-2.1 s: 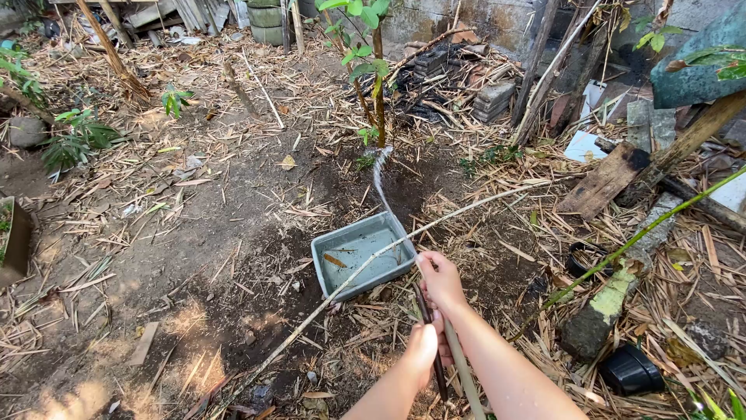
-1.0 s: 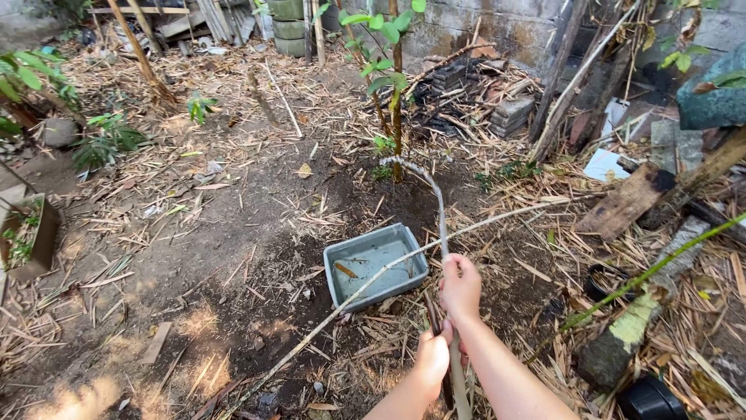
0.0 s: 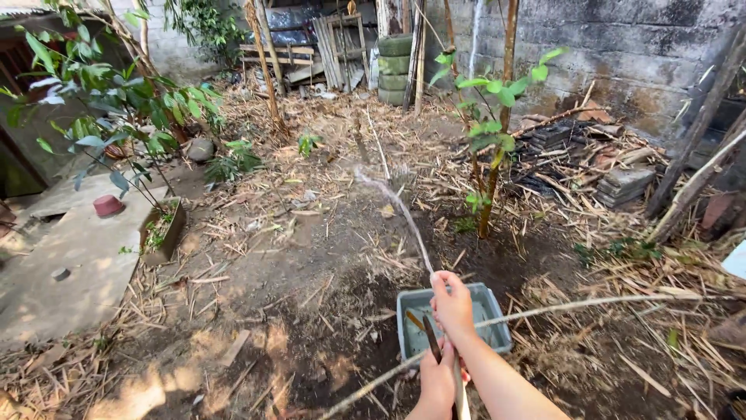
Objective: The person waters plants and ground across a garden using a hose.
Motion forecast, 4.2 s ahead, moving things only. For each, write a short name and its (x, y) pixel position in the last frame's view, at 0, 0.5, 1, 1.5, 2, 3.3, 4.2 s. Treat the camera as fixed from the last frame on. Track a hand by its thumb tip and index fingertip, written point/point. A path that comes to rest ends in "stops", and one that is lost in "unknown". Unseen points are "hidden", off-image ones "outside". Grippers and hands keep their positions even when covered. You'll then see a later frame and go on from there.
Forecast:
pale garden hose: (458, 379) (427, 319) (365, 280) (332, 305) (336, 300) (333, 326) (361, 286)
dark metal tongs: (437, 352) (406, 285) (350, 255) (322, 295) hidden (339, 366) (359, 322)
left hand: (449, 344)/(461, 346) (421, 277)/(428, 276) (360, 249)/(368, 243) (331, 284)/(339, 279) unknown
right hand: (433, 279)/(430, 281) (401, 218)/(399, 218) (344, 188)/(343, 190) (320, 230)/(320, 232) (327, 255)/(327, 256) (311, 246)/(308, 248) (343, 199)/(340, 197)

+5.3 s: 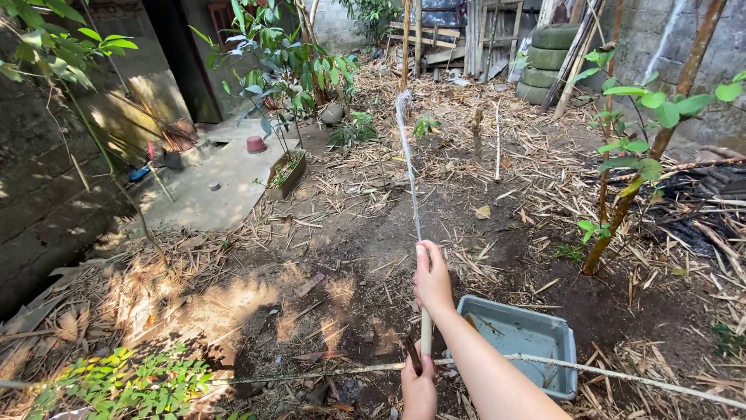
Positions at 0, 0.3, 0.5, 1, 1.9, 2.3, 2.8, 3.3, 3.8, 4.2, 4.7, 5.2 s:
pale garden hose: (427, 333) (429, 334) (430, 329) (424, 305) (424, 280) (430, 282) (432, 286) (432, 291) stops
dark metal tongs: (416, 362) (419, 361) (419, 357) (414, 331) (412, 300) (417, 301) (419, 303) (418, 309) (418, 314) (419, 311) stops
left hand: (427, 354)/(428, 340) (429, 354)/(432, 341) (431, 351)/(433, 337) (427, 322)/(427, 308) (423, 299)/(430, 290) (432, 299)/(436, 288) (435, 302)/(440, 289) (434, 306)/(438, 294) (434, 308)/(437, 297) (435, 307)/(439, 296) (433, 312)/(440, 300) (433, 313)/(442, 302)
right hand: (419, 251)/(415, 248) (421, 251)/(416, 247) (422, 248)/(419, 244) (422, 228)/(418, 224) (416, 206)/(413, 205) (429, 209)/(425, 209) (432, 213)/(428, 212) (430, 218)/(425, 217) (429, 223)/(424, 223) (430, 220)/(424, 220) stops

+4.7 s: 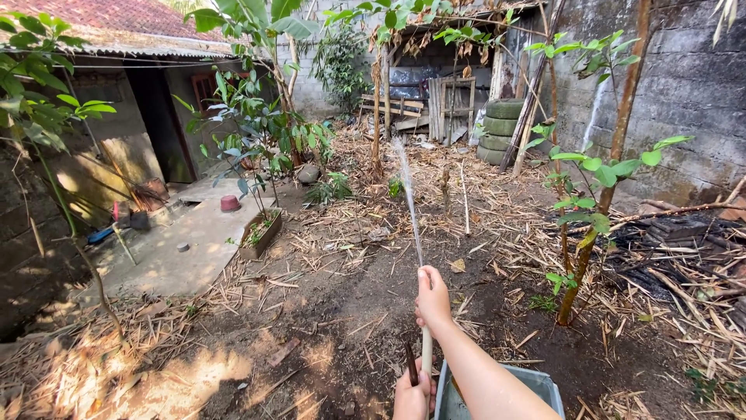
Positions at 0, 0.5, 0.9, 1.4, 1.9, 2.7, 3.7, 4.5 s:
dark metal tongs: (413, 369) (414, 370) (415, 370) (414, 373) (414, 373) (411, 370) (410, 364) (404, 324)
left hand: (426, 373)/(433, 359) (427, 374)/(435, 361) (428, 376)/(436, 363) (428, 376)/(435, 362) (427, 377)/(434, 362) (425, 375)/(430, 360) (423, 369)/(427, 353) (414, 322)/(429, 339)

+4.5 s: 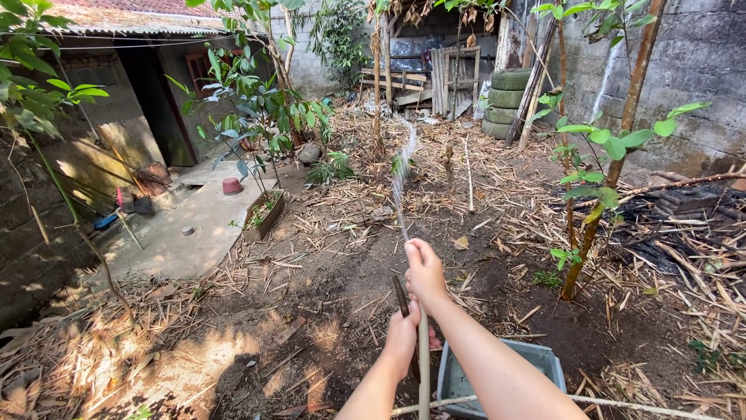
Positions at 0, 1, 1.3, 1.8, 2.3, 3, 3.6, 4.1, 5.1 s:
pale garden hose: (423, 336) (423, 342) (427, 343) (430, 343) (429, 346) (425, 346) (421, 348) (418, 353) (428, 330)
dark metal tongs: (403, 306) (409, 312) (410, 318) (412, 319) (411, 323) (408, 324) (409, 326) (409, 331) (415, 318)

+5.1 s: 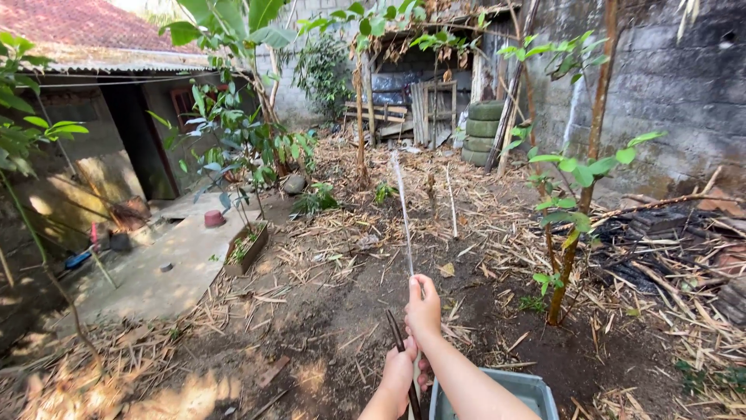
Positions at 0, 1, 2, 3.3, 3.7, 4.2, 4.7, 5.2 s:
pale garden hose: (417, 367) (412, 346) (419, 360) (436, 359) (437, 356) (430, 351) (439, 353) (431, 360)
dark metal tongs: (403, 355) (398, 330) (406, 343) (422, 344) (423, 340) (416, 334) (424, 331) (416, 339)
left hand: (413, 337)/(423, 351) (407, 311)/(416, 324) (412, 320)/(423, 336) (429, 322)/(439, 339) (431, 320)/(440, 334) (424, 318)/(434, 332) (433, 319)/(442, 332) (423, 324)/(432, 338)
right hand: (413, 280)/(409, 281) (406, 258)/(403, 260) (410, 268)/(407, 271) (427, 270)/(424, 272) (427, 268)/(424, 270) (423, 267)/(420, 269) (433, 269)/(430, 271) (420, 272)/(417, 275)

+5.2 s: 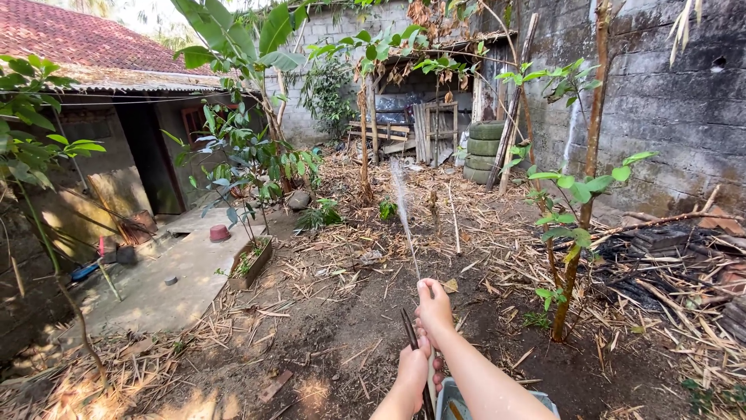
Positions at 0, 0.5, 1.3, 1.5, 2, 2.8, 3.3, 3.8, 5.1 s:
pale garden hose: (431, 371) (429, 380) (431, 398) (431, 400) (433, 405) (435, 406) (435, 407) (437, 408) (442, 416)
dark metal tongs: (416, 350) (414, 362) (408, 373) (409, 373) (410, 378) (413, 378) (413, 379) (414, 380) (419, 387)
left hand: (424, 334)/(433, 349) (422, 345)/(432, 362) (418, 361)/(429, 378) (417, 363)/(429, 379) (419, 366)/(432, 381) (421, 368)/(434, 382) (423, 368)/(435, 384) (424, 369)/(437, 383) (428, 379)/(439, 396)
right hand: (420, 283)/(417, 285) (417, 292)/(414, 295) (417, 305)/(413, 306) (417, 307)/(413, 307) (418, 310)/(415, 309) (421, 309)/(418, 309) (423, 311)/(420, 311) (424, 311)/(421, 311) (429, 318)/(425, 318)

